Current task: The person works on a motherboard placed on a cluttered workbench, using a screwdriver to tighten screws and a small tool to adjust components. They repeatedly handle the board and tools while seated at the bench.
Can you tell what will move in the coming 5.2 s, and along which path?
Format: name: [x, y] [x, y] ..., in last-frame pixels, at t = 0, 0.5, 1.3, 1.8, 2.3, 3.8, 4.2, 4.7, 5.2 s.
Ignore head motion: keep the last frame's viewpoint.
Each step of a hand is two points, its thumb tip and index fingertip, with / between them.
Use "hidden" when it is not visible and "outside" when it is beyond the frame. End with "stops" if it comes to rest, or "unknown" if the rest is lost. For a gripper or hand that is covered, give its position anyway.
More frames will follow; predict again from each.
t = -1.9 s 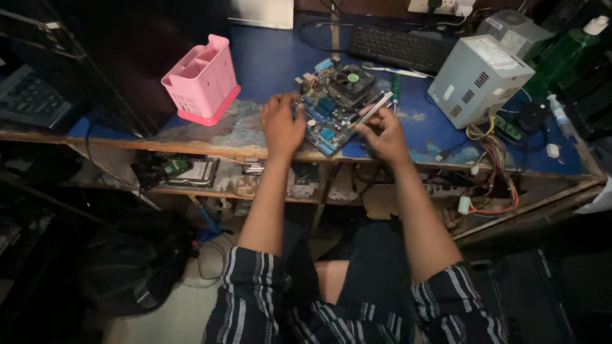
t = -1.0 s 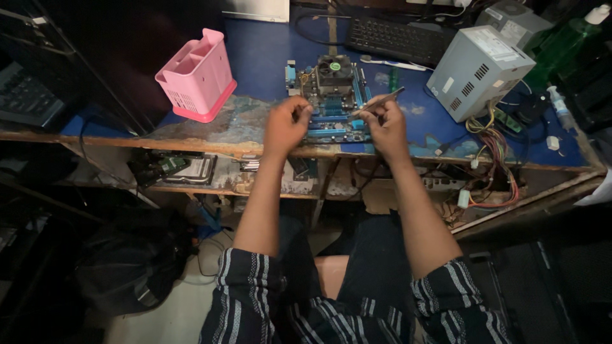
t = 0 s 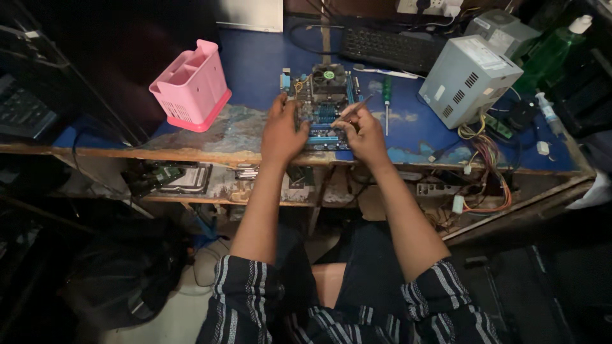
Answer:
left hand: [306, 124]/[298, 103] [309, 124]/[300, 102] [310, 124]/[299, 104] [309, 124]/[298, 103] [309, 124]/[297, 104] [309, 124]/[299, 106] [310, 125]/[300, 108] [310, 124]/[301, 111] [319, 130]/[315, 117]
right hand: [341, 122]/[344, 115] [339, 121]/[343, 115] [342, 121]/[345, 114] [341, 121]/[343, 115] [341, 121]/[344, 114] [343, 120]/[349, 111] [339, 126]/[343, 114] [342, 122]/[346, 116] [347, 118]/[352, 105]

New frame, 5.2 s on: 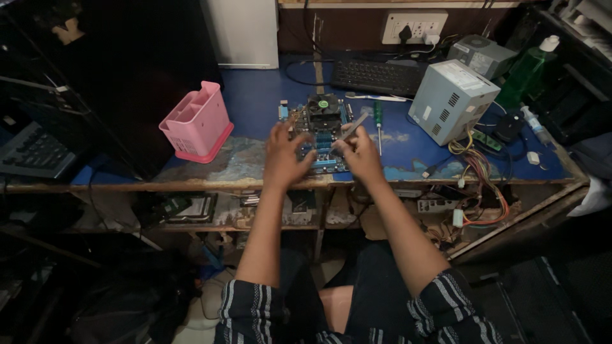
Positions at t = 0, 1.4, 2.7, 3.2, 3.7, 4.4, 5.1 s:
metal tweezers: [352, 129] [356, 129] [355, 129] [351, 130] [351, 134] [363, 154] [359, 161]
silver coin cell battery: hidden hidden hidden hidden hidden [339, 143] [330, 153]
left hand: [314, 154]/[309, 142] [325, 162]/[326, 158] [326, 161]/[328, 155] [326, 163]/[332, 156] [326, 160]/[326, 151] [330, 168]/[331, 136] [329, 163]/[325, 152]
right hand: [338, 142]/[342, 130] [344, 142]/[348, 130] [343, 142]/[349, 131] [337, 153]/[341, 136] [340, 148]/[345, 137] [344, 143]/[351, 141] [338, 155]/[347, 152]

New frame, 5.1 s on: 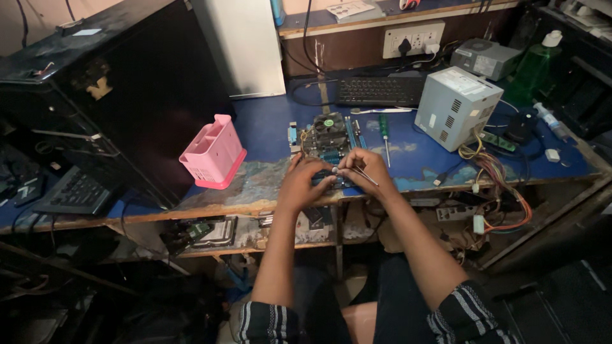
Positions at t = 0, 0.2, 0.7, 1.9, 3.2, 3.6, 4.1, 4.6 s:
metal tweezers: [363, 176] [362, 176] [347, 173] [354, 181] [358, 168] stops
silver coin cell battery: [335, 170] [332, 172] hidden hidden hidden hidden [348, 191] hidden
left hand: [334, 179]/[329, 169] [332, 179]/[329, 172] [320, 172]/[321, 169] [328, 174]/[329, 171] [318, 169]/[312, 172] [313, 166]/[309, 161] [340, 193]/[340, 190] [356, 295]/[374, 296]
right hand: [342, 171]/[350, 168] [339, 173]/[348, 170] [331, 181]/[332, 170] [333, 177]/[335, 173] [340, 163]/[340, 163] [339, 162]/[340, 162] stops

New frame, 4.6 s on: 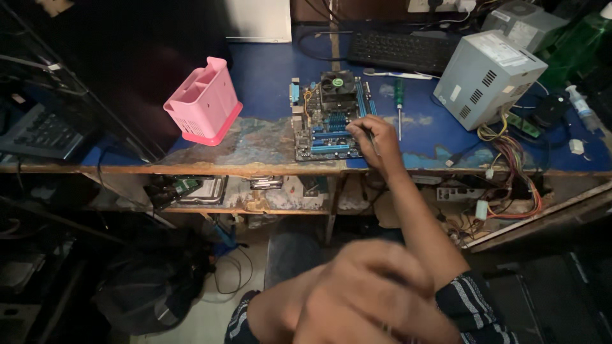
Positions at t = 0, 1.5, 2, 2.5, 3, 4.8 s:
metal tweezers: [373, 143] [372, 147] [359, 156] [348, 162] [363, 146] [415, 107]
left hand: [378, 317]/[397, 314] [339, 135]/[332, 136] [329, 124]/[329, 131] [331, 123]/[329, 131] [324, 119]/[325, 129] unknown
right hand: [351, 128]/[350, 126] [352, 129]/[356, 134] [343, 142]/[350, 146] [334, 149]/[343, 148] [356, 131]/[362, 122] [403, 113]/[392, 116]

